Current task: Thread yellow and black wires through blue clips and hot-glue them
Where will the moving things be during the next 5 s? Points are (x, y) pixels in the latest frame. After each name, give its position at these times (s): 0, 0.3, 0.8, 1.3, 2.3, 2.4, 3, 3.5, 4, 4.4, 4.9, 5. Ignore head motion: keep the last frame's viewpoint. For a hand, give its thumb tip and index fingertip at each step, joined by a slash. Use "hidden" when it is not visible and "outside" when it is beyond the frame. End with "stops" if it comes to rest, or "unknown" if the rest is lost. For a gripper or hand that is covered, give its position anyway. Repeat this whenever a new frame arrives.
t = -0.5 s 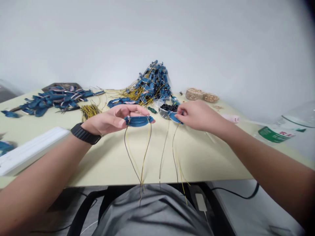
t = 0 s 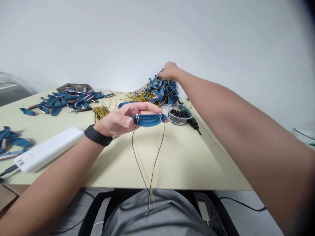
blue clip with two wire pairs: (149, 120) (151, 125) (158, 129) (153, 106) (197, 135) (203, 141) (216, 145) (218, 144) (219, 143) (219, 143) (219, 141) (219, 140)
left hand: (129, 121)/(161, 113) (141, 124)/(161, 120) (150, 122)/(158, 119) (132, 80)/(157, 95) (179, 113)/(169, 115) (193, 139)/(182, 130) (217, 153)/(209, 140) (217, 152)/(207, 141) (217, 150)/(207, 140) (219, 150)/(208, 140) (222, 149)/(209, 139) (223, 149)/(209, 139)
right hand: (159, 78)/(160, 79) (152, 94)/(156, 92) (155, 123)/(159, 127) (154, 97)/(152, 101) (196, 131)/(198, 134) (202, 138)/(205, 140) (214, 144)/(219, 147) (231, 148)/(223, 148) (227, 153)/(216, 149) (228, 152)/(220, 147) (241, 154)/(226, 144) (241, 153)/(226, 144)

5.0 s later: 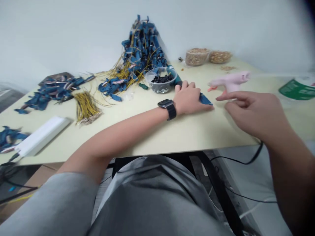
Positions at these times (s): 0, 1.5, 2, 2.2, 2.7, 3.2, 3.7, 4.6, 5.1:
blue clip: hidden (120, 99) (120, 99) (120, 99) (120, 99) (128, 96) (127, 110) stops
left hand: (213, 110)/(199, 102) (105, 83)/(110, 81) (117, 88)/(122, 80) (118, 88)/(122, 83) (120, 88)/(121, 89) (127, 97)/(129, 99) unknown
right hand: (233, 109)/(217, 102) (141, 97)/(145, 100) (139, 100)/(144, 103) (138, 101)/(143, 104) (137, 102)/(142, 105) (143, 93)/(146, 97) (140, 101)/(140, 102) (144, 99)/(136, 100) (126, 113)/(132, 94)

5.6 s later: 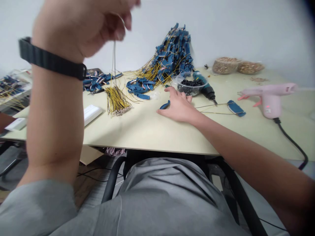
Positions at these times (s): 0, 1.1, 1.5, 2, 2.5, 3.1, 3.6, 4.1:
yellow and black wire pair: hidden (132, 115) (132, 117) (132, 119) (154, 103) (156, 104) stops
right hand: (158, 112)/(163, 92) (165, 117)/(156, 96) (165, 101)/(163, 103) (163, 101)/(164, 104) (165, 101)/(164, 104) stops

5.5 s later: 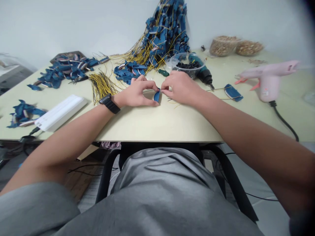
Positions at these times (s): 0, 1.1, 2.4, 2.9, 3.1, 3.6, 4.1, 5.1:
yellow and black wire pair: (148, 91) (148, 91) (148, 91) (148, 91) (148, 91) (146, 91) (121, 102) (147, 92)
left hand: (160, 108)/(156, 95) (158, 108)/(159, 92) (161, 108)/(159, 95) (161, 108)/(157, 96) (160, 108)/(159, 92) (157, 107)/(160, 92) (155, 108)/(162, 91) (158, 108)/(163, 93)

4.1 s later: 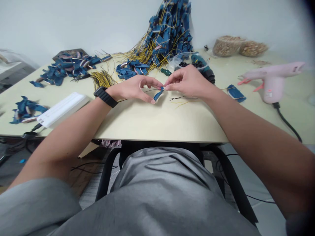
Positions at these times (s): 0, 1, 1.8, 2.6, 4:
blue clip: (158, 95) (160, 96) (163, 96) (164, 89) (162, 85)
yellow and black wire pair: (123, 100) (149, 91) (152, 90) (123, 102) (149, 118)
left hand: (157, 107)/(164, 90) (160, 108)/(164, 92) (162, 110)/(165, 88) (163, 86)/(159, 77) (157, 74)/(158, 77)
right hand: (164, 90)/(165, 89) (165, 92)/(166, 91) (159, 92)/(162, 86) (161, 90)/(158, 82) (159, 87)/(165, 79)

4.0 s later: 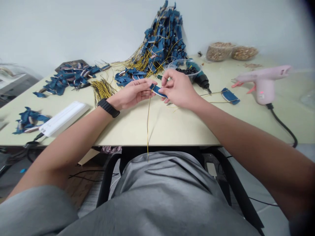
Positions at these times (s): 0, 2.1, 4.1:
yellow and black wire pair: (148, 123) (158, 121) (168, 129)
pink hot glue gun: (264, 81) (268, 77) (272, 64)
left hand: (154, 81)/(155, 84) (151, 71)/(163, 86) (273, 50)/(295, 54)
right hand: (156, 93)/(161, 86) (237, 83)/(236, 94) (245, 79)/(259, 81)

